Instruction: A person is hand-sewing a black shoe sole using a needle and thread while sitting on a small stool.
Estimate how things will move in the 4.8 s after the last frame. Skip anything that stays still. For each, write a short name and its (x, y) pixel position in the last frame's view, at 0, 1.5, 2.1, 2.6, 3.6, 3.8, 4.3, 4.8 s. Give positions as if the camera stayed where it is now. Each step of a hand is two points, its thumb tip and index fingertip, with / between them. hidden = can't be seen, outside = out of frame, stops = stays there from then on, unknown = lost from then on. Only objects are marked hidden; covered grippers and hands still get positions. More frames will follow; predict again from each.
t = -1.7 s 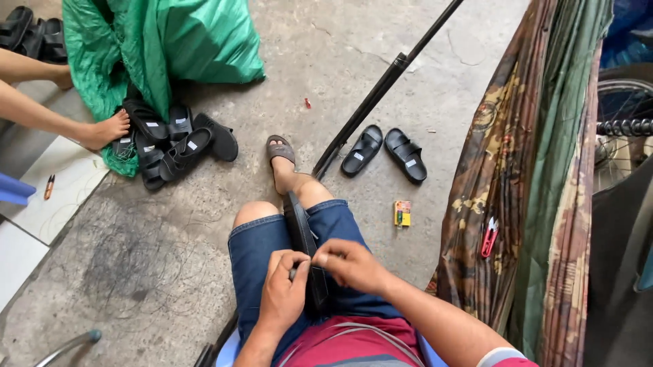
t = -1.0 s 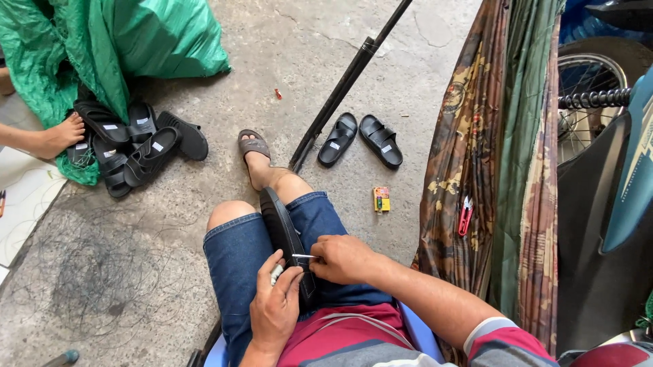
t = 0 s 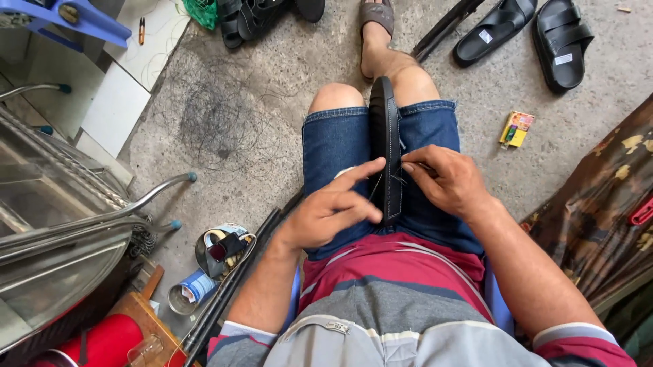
thin sewing thread: (398, 178) hidden hidden hidden (374, 177) (364, 182) (378, 166) (391, 168)
left hand: (362, 210)/(376, 214) (385, 186)/(378, 142) (385, 186)/(380, 141) (391, 182)/(388, 142) (357, 188)/(361, 180) (342, 203)/(343, 200) (369, 175)/(371, 163) (368, 179)/(378, 144)
right hand: (407, 162)/(406, 154) (420, 178)/(400, 167) (422, 177)/(398, 165) (421, 174)/(402, 165) (402, 172)/(393, 166) (405, 171)/(389, 161) (408, 172)/(390, 155) (414, 176)/(391, 147)

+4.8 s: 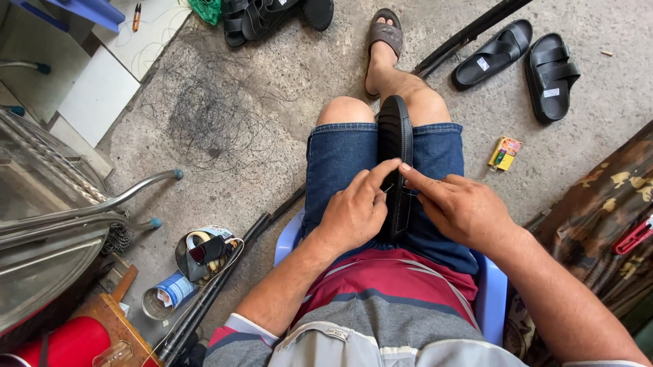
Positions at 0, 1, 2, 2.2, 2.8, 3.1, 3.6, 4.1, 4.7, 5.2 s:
stitching awl needle: hidden hidden (410, 195) hidden hidden hidden hidden (431, 181) (402, 184) hidden
thin sewing thread: (403, 188) (434, 196) (400, 196) (400, 203) (407, 201) (379, 191) (385, 189) (391, 187) (380, 187) (381, 186)
left hand: (379, 198)/(394, 164) (415, 200)/(414, 187) (392, 208)/(396, 203) (391, 209)/(394, 204) (371, 208)/(375, 208) (375, 200)/(382, 181) (370, 198)/(380, 176) (319, 178)/(312, 154) (392, 205)/(391, 155) (396, 205)/(395, 154)
right hand: (424, 198)/(406, 168) (467, 206)/(446, 165) (409, 209)/(413, 207) (528, 150)/(526, 160) (417, 182)/(416, 173) (419, 175)/(414, 166) (417, 172)/(415, 163) (459, 199)/(436, 179) (429, 191)/(405, 180) (430, 197)/(404, 181)

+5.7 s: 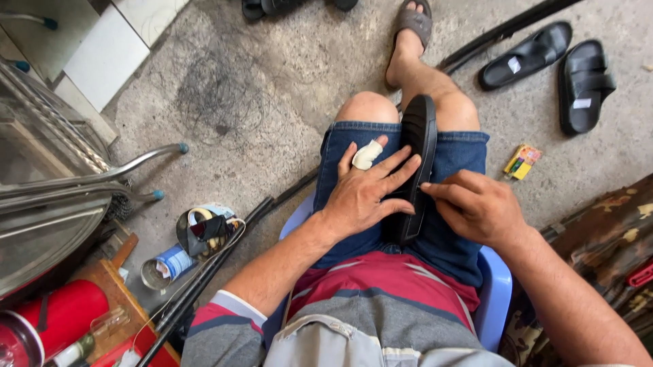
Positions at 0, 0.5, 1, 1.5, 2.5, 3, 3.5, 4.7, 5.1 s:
black sandal: (414, 168) (418, 171) (411, 172) (411, 174) (415, 175) (415, 175) (413, 175) (407, 175) (409, 182)
stitching awl needle: hidden hidden hidden hidden hidden (423, 199) hidden (475, 179) (479, 188)
thin sewing thread: (398, 192) (399, 192) (393, 201) (399, 191) hidden hidden (424, 199) (430, 185) (395, 195)
left hand: (414, 213)/(419, 159) (411, 210)/(410, 162) (374, 220)/(379, 214) (396, 203)/(395, 185) (417, 196)/(420, 192) (412, 216)/(413, 212) (382, 202)/(386, 178) (393, 205)/(398, 171) (378, 203)/(394, 183)
right hand: (436, 200)/(429, 191) (435, 197)/(432, 188) (438, 205)/(424, 192) (434, 206)/(416, 190) (434, 209)/(435, 171) (426, 213)/(432, 207) (484, 185)/(488, 168) (441, 184)/(441, 175) (447, 184)/(449, 179)

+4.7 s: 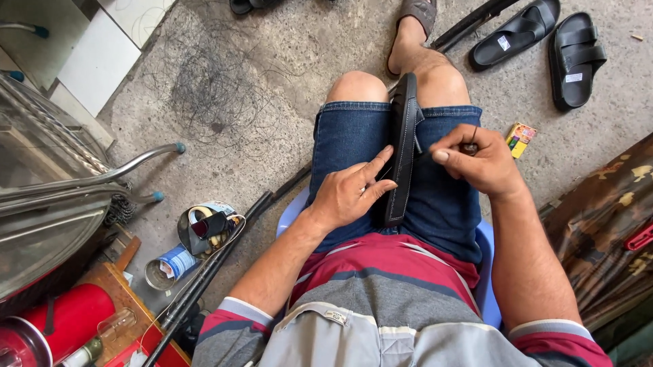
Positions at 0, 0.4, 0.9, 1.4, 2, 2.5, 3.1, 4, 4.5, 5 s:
black sandal: (400, 150) (402, 155) (403, 149) (403, 147) (404, 144) (407, 139) (404, 146) stops
stitching awl needle: (468, 149) (473, 158) (419, 162) (409, 158) hidden hidden hidden hidden hidden hidden
thin sewing thread: (423, 158) (389, 170) (404, 165) (327, 176) (323, 176) (363, 145) (382, 171) (415, 166) (436, 163) (414, 166)
left hand: (388, 180)/(391, 146) (373, 178)/(388, 157) (386, 178)/(384, 152) (397, 179)/(389, 156) (400, 179)/(397, 162) (405, 178)/(398, 160) (355, 186)/(359, 186) (383, 172)/(410, 135) (418, 178)/(419, 146) (407, 167)/(409, 161)
right hand: (434, 156)/(435, 148) (441, 156)/(443, 152) (448, 175)/(423, 160) (439, 169)/(412, 154) (436, 174)/(415, 153) (431, 159)/(415, 153) (428, 164)/(414, 144) (434, 176)/(419, 132) (479, 171)/(460, 124) (425, 167)/(420, 128)

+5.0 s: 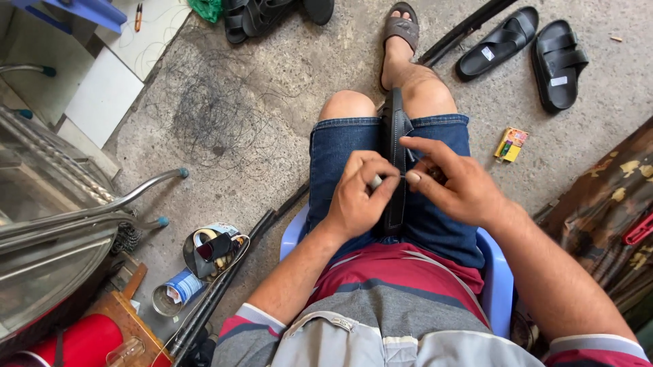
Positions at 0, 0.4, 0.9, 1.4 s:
thin sewing thread: (403, 177) (407, 188) (409, 181) (386, 183)
left hand: (397, 179)/(398, 173) (400, 191)/(401, 187) (368, 190)/(373, 169) (356, 232)/(375, 227)
right hand: (414, 177)/(405, 141) (422, 184)/(420, 146) (432, 176)/(422, 157) (411, 162)/(409, 152)

